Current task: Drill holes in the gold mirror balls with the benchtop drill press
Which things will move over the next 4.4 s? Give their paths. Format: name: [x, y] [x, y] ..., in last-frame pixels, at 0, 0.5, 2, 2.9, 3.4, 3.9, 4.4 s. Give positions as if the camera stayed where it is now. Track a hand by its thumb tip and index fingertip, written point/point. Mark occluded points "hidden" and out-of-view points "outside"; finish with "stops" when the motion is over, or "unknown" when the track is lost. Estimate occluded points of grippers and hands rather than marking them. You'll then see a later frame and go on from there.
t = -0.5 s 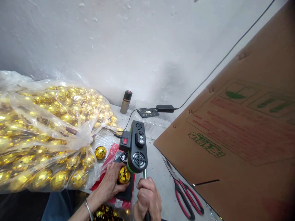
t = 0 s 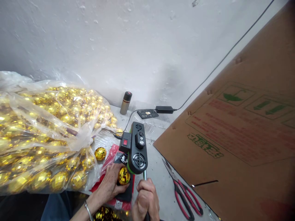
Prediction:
gold mirror ball: [100, 154] [100, 154] [118, 172] [124, 176] stops
drill press lever with black grip: [146, 207] [138, 207] [157, 203] [155, 208] [146, 208] [145, 208] [145, 205]
left hand: [125, 183]/[124, 172] [125, 183]/[125, 171] [121, 175]/[119, 162] [127, 181]/[125, 169] [127, 181]/[125, 169] stops
right hand: [145, 193]/[135, 200] [140, 196]/[131, 201] [150, 179]/[141, 192] [148, 184]/[139, 197] [145, 192]/[134, 199] [144, 192]/[133, 197] [143, 193]/[133, 199]

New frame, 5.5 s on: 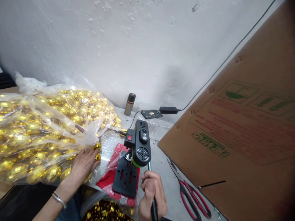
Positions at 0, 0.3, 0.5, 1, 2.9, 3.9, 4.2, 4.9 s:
gold mirror ball: [96, 158] [104, 158] [114, 161] [124, 169] [128, 173] [129, 170] [122, 189] hidden
gold mirror ball: [97, 145] [97, 145] [97, 145] [97, 145] [97, 145] [97, 145] [97, 145] [118, 158]
drill press lever with black grip: [153, 201] [153, 201] [157, 201] [161, 199] hidden [152, 200] [158, 195] [155, 199]
left hand: [95, 159]/[99, 151] [105, 163]/[107, 153] [116, 162]/[114, 154] [126, 175]/[125, 161] [130, 179]/[129, 168] [131, 178]/[130, 165] [123, 189]/[123, 163] [120, 158]/[120, 151]
right hand: [150, 181]/[141, 192] [150, 180]/[141, 190] [152, 178]/[142, 190] [154, 173]/[143, 184] unknown

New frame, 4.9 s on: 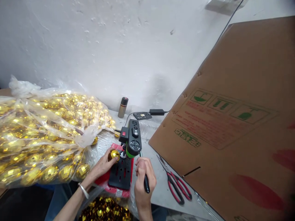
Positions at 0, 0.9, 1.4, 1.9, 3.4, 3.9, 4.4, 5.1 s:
gold mirror ball: [114, 156] [121, 165] [123, 168] [123, 169] hidden hidden hidden hidden
gold mirror ball: [94, 141] [94, 141] [94, 141] [94, 141] [94, 141] [107, 146] [121, 162] [124, 168]
drill press lever with black grip: [146, 179] [147, 180] [146, 182] [143, 183] [145, 176] [146, 181] [151, 174] [144, 180]
left hand: [116, 156]/[116, 150] [125, 170]/[124, 159] [126, 174]/[125, 162] [126, 175]/[124, 165] [104, 154]/[106, 146] [108, 148]/[107, 144] [122, 167]/[119, 156] [123, 177]/[124, 164]
right hand: [142, 162]/[135, 169] [143, 163]/[135, 170] [142, 166]/[134, 172] [140, 171]/[133, 177] [142, 162]/[134, 173] [142, 164]/[135, 172] [146, 155]/[140, 168] [141, 167]/[134, 176]

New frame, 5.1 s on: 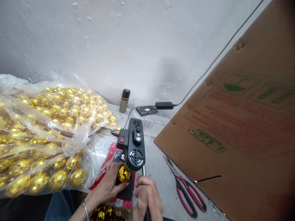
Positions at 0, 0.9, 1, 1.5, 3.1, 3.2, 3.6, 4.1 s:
gold mirror ball: hidden hidden hidden hidden [96, 147] [97, 149] [109, 157] [112, 165]
gold mirror ball: hidden hidden hidden hidden [94, 137] [96, 139] [105, 149] [98, 153]
drill press lever with black grip: [147, 206] [145, 205] [144, 206] [143, 207] [147, 209] [146, 208] [156, 206] [154, 208]
left hand: [124, 182]/[125, 166] [125, 182]/[125, 167] [125, 182]/[125, 167] [126, 180]/[126, 166] [99, 150]/[99, 140] [100, 154]/[102, 143] [111, 154]/[110, 148] [115, 162]/[111, 155]
right hand: [143, 185]/[133, 199] [142, 190]/[131, 196] [141, 189]/[131, 196] [142, 188]/[132, 197] [144, 186]/[134, 199] [142, 186]/[133, 199] [148, 176]/[138, 193] [147, 178]/[138, 194]

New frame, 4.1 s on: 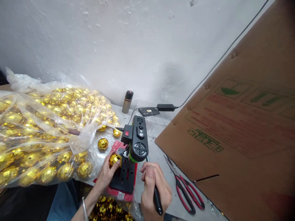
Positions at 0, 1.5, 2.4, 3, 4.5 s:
gold mirror ball: [115, 161] [126, 170] [127, 170] [122, 193] hidden
gold mirror ball: [103, 144] [103, 144] [103, 144] [103, 144] [127, 170]
drill press lever with black grip: [156, 193] [147, 195] [151, 193] [154, 191] [156, 194]
left hand: [118, 158]/[115, 152] [129, 176]/[127, 165] [130, 176]/[127, 166] [117, 170]/[115, 154] [128, 175]/[127, 163]
right hand: [149, 169]/[141, 181] [145, 180]/[135, 186] unknown

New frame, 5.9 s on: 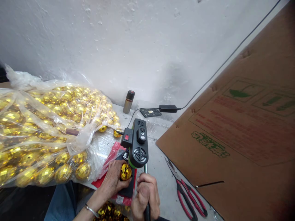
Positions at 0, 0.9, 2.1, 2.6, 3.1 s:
gold mirror ball: [125, 172] [126, 171] [123, 181] hidden hidden
gold mirror ball: [117, 133] [117, 133] [117, 133] [116, 143] [113, 159]
drill press lever with black grip: [147, 203] [145, 204] [158, 199] [150, 199] [153, 204]
left hand: [127, 178]/[125, 169] [128, 177]/[127, 165] [125, 194]/[125, 171] unknown
right hand: [145, 186]/[134, 192] [144, 184]/[134, 190] [152, 173]/[143, 187] [146, 177]/[135, 191] [148, 177]/[139, 189]

